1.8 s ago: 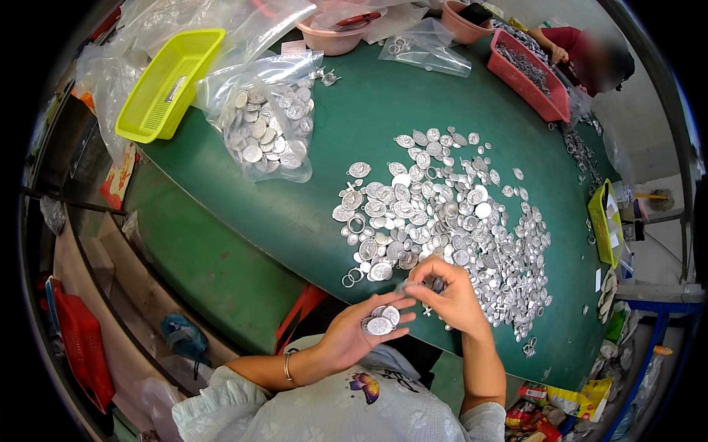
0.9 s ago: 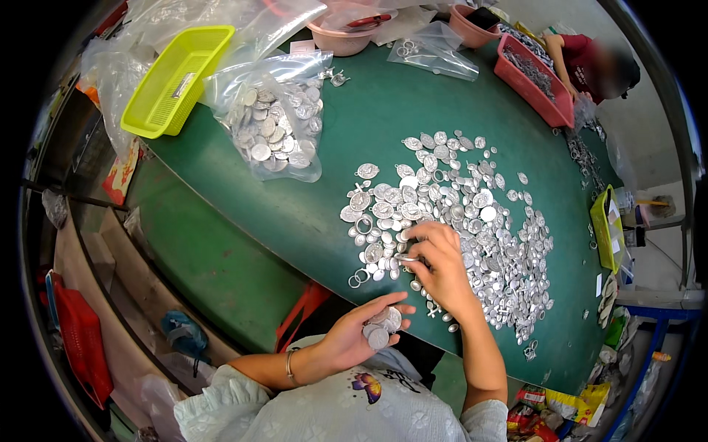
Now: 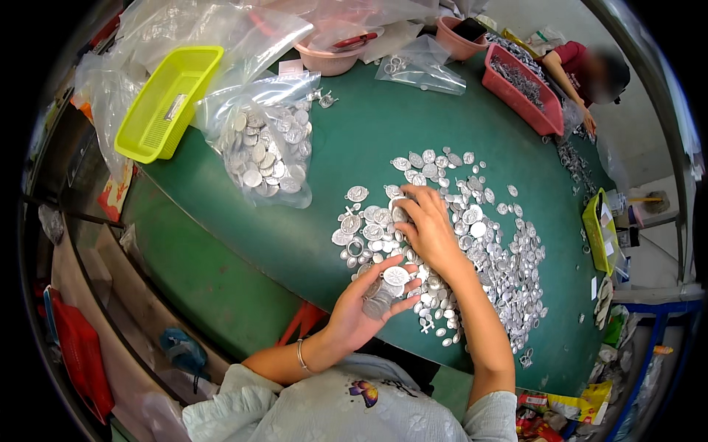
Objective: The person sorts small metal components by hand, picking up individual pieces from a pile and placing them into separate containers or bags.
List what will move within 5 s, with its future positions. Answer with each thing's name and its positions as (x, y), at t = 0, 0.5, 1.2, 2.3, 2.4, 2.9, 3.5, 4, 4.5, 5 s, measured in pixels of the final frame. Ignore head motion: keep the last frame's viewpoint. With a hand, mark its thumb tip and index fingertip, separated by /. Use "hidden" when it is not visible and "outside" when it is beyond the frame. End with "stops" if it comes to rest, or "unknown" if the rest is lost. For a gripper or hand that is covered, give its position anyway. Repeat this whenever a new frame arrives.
handful of silver oval medals: (385, 292) (400, 270) (402, 256) (400, 254) (400, 254) (403, 251) (402, 252) (403, 252) (412, 252) (414, 289)
left hand: (376, 266)/(401, 257) (396, 249)/(409, 236) (391, 234)/(409, 224) (390, 237)/(402, 221) (388, 237)/(402, 220) (402, 252)/(407, 223) (401, 252)/(407, 224) (398, 244)/(407, 222) (419, 266)/(423, 231) (427, 305)/(436, 267)
right hand: (400, 223)/(402, 208) (418, 190)/(427, 176) (430, 181)/(435, 176) (452, 165)/(457, 156) (451, 165)/(456, 156) (449, 223)/(442, 215) (454, 235)/(439, 220) (443, 246)/(437, 227) (434, 271)/(440, 248) (423, 304)/(436, 278)

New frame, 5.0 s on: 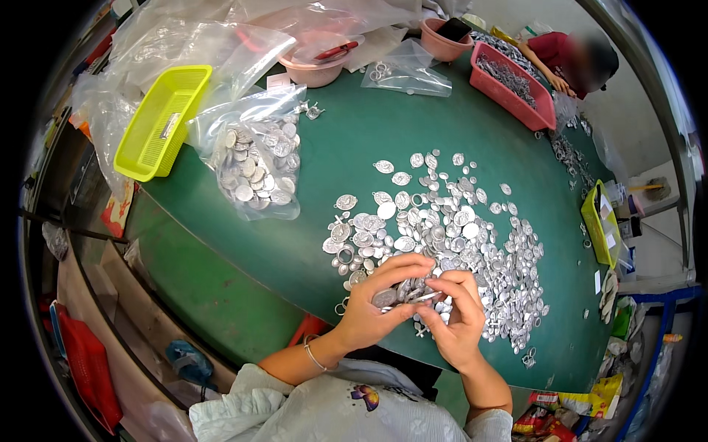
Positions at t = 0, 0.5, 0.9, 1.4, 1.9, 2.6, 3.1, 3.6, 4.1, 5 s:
handful of silver oval medals: (406, 294) (408, 300) (303, 257) (245, 145) hidden hidden hidden hidden hidden hidden
handful of silver oval medals: hidden hidden hidden hidden hidden hidden hidden (426, 288) (431, 267) (431, 251)
left hand: (420, 309)/(427, 271) (418, 313)/(433, 281) (326, 266)/(302, 227) (255, 142)/(244, 122) (266, 177)/(258, 152) (336, 260)/(364, 248) (428, 326)/(441, 297) (432, 277)/(440, 273) (440, 254)/(445, 249) (441, 229)/(450, 225)
right hand: (416, 308)/(428, 282) (415, 313)/(428, 291) (424, 305)/(434, 277) (409, 316)/(412, 293) (455, 294)/(461, 280) (473, 295)/(475, 283) (451, 277)/(454, 266) (469, 232)/(477, 232) (457, 225)/(470, 221) (466, 216)/(473, 206)

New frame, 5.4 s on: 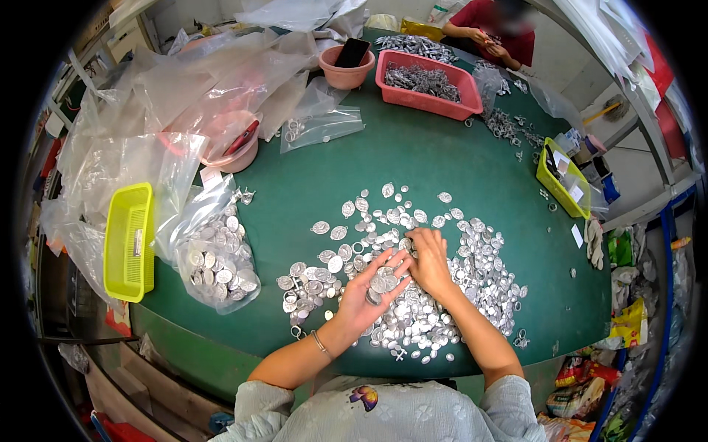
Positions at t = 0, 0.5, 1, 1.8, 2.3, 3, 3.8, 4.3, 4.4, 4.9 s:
handful of silver oval medals: (382, 284) (377, 286) (384, 293) (398, 291) (388, 290) (384, 286) (383, 288) (378, 286) (383, 285) (384, 287)
left hand: (379, 263)/(392, 249) (375, 267)/(389, 256) (383, 269)/(402, 267) (396, 275)/(410, 266) (388, 274)/(401, 259) (383, 269)/(390, 256) (375, 264)/(390, 258) (372, 260)/(385, 251) (377, 265)/(386, 255) (387, 270)/(391, 258)
right hand: (409, 257)/(408, 239) (416, 253)/(420, 238) (420, 250)/(431, 241) (437, 236)/(436, 232) (402, 291)/(403, 278) (438, 248)/(441, 240) (411, 235)/(415, 219) (403, 244)/(404, 235) (403, 236)/(402, 223) (398, 220)/(404, 209)

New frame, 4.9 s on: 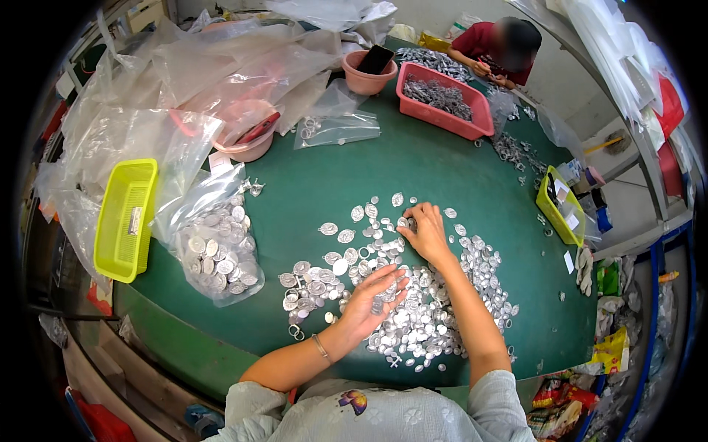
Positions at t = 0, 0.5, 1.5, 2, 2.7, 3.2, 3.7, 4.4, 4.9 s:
handful of silver oval medals: (385, 294) (378, 284) (386, 297) (389, 301) (400, 316) (397, 314) (407, 325) (407, 331) (400, 308)
left hand: (390, 277)/(394, 266) (376, 267)/(381, 255) (389, 271)/(402, 264) (393, 277)/(406, 281) (396, 287)/(416, 296) (389, 284)/(412, 290) (416, 305)/(426, 304) (421, 319)/(428, 320) (393, 285)/(409, 284)
right hand: (402, 230)/(409, 220) (394, 221)/(397, 209) (393, 225)/(396, 219) (405, 270)/(413, 261) (396, 269)/(393, 254) (397, 272)/(399, 260) (373, 256)/(372, 246) (368, 270)/(371, 255) (374, 258)/(367, 243)

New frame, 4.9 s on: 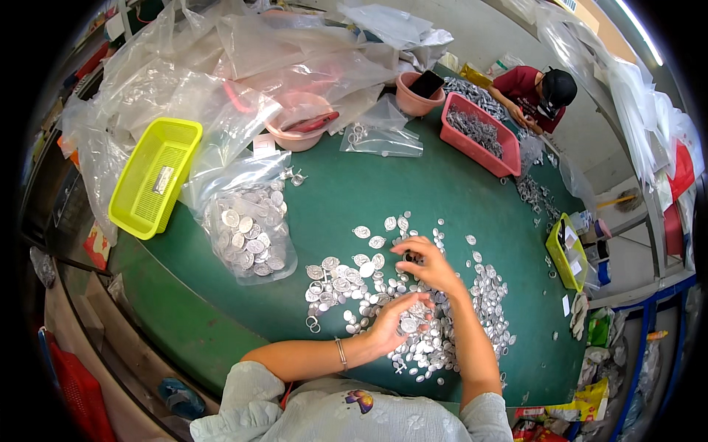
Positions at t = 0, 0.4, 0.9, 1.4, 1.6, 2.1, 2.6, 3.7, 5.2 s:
handful of silver oval medals: (415, 318) (412, 313) (410, 308) (404, 297) (415, 317) (401, 301) (413, 317) (400, 296) (399, 288)
left hand: (412, 295)/(426, 297) (405, 289)/(423, 291) (412, 290)/(421, 279) (394, 273)/(413, 272) (414, 293)/(431, 301) (394, 277)/(412, 275) (410, 291)/(427, 298) (393, 275)/(407, 276) (389, 265)/(406, 264)
right hand: (398, 268)/(395, 252) (397, 266)/(403, 254) (377, 249)/(380, 235) (391, 262)/(391, 254) (369, 274)/(374, 259) (410, 277)/(408, 268) (368, 268)/(371, 254) (406, 232)/(408, 223) (429, 282)/(428, 277)

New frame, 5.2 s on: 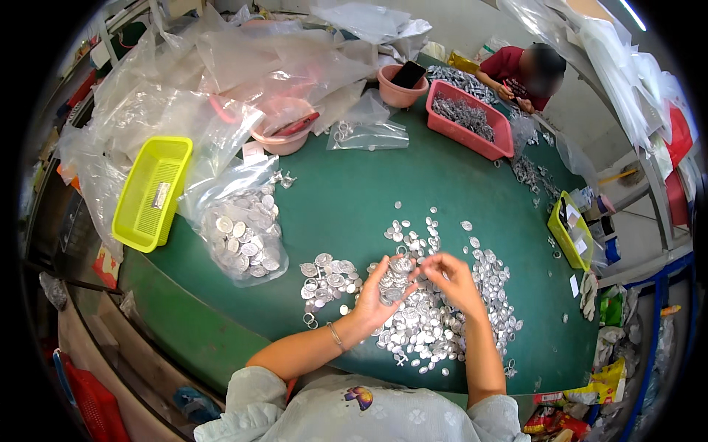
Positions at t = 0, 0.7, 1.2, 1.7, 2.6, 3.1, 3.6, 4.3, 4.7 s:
handful of silver oval medals: (395, 280) (266, 275) (234, 219) hidden hidden hidden hidden hidden hidden
left hand: (383, 257)/(400, 256) (246, 263)/(256, 254) (240, 216)/(221, 203) (249, 255)/(243, 228) (400, 312)/(409, 299) (431, 339)/(440, 336) (435, 341)/(442, 339) (430, 351)/(440, 346) (434, 356)/(442, 340)
right hand: (425, 272)/(423, 267) (436, 320)/(434, 315) (437, 327)/(434, 322) (435, 331)/(441, 321) (471, 335)/(471, 328) (443, 364)/(447, 350) (447, 357)/(453, 350) (474, 316)/(486, 303) (478, 338)/(483, 328)

